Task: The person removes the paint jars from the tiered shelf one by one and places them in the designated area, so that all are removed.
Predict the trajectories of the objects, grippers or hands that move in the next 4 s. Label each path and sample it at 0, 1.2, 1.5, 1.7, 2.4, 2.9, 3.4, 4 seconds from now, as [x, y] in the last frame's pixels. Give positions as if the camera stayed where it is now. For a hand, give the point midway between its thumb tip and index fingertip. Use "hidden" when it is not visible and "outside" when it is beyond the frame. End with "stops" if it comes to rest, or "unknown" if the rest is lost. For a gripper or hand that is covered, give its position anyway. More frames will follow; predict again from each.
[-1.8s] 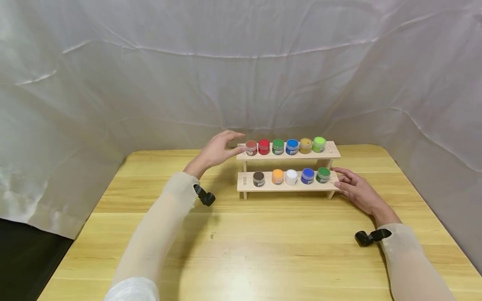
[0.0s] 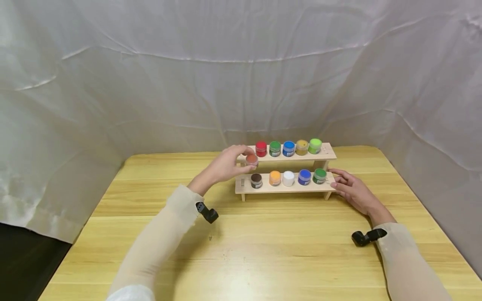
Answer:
reddish-brown paint jar: [252, 160] [297, 205] [304, 207] [308, 210] [318, 216] stops
left hand: [256, 162] [302, 206] [309, 208] [313, 211] [321, 217] [321, 217] [318, 202] [289, 169]

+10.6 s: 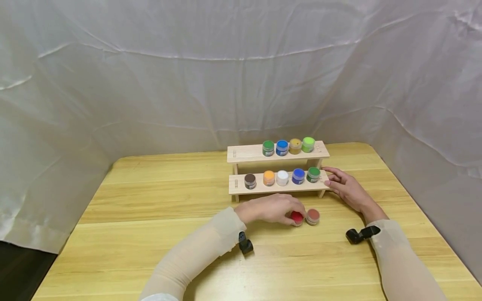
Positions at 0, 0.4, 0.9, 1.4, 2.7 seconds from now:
left hand: [304, 221] [302, 213] [296, 187] [286, 161] [273, 144]

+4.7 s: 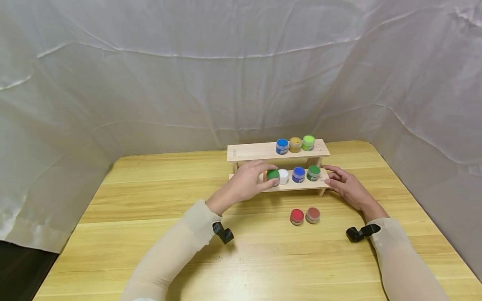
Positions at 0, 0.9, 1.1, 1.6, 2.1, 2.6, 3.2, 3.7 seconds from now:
green paint jar: [273, 176] [278, 196] [279, 200] [282, 213] [282, 217] stops
left hand: [279, 175] [283, 195] [284, 200] [288, 211] [288, 217] [289, 208] [287, 178] [284, 155]

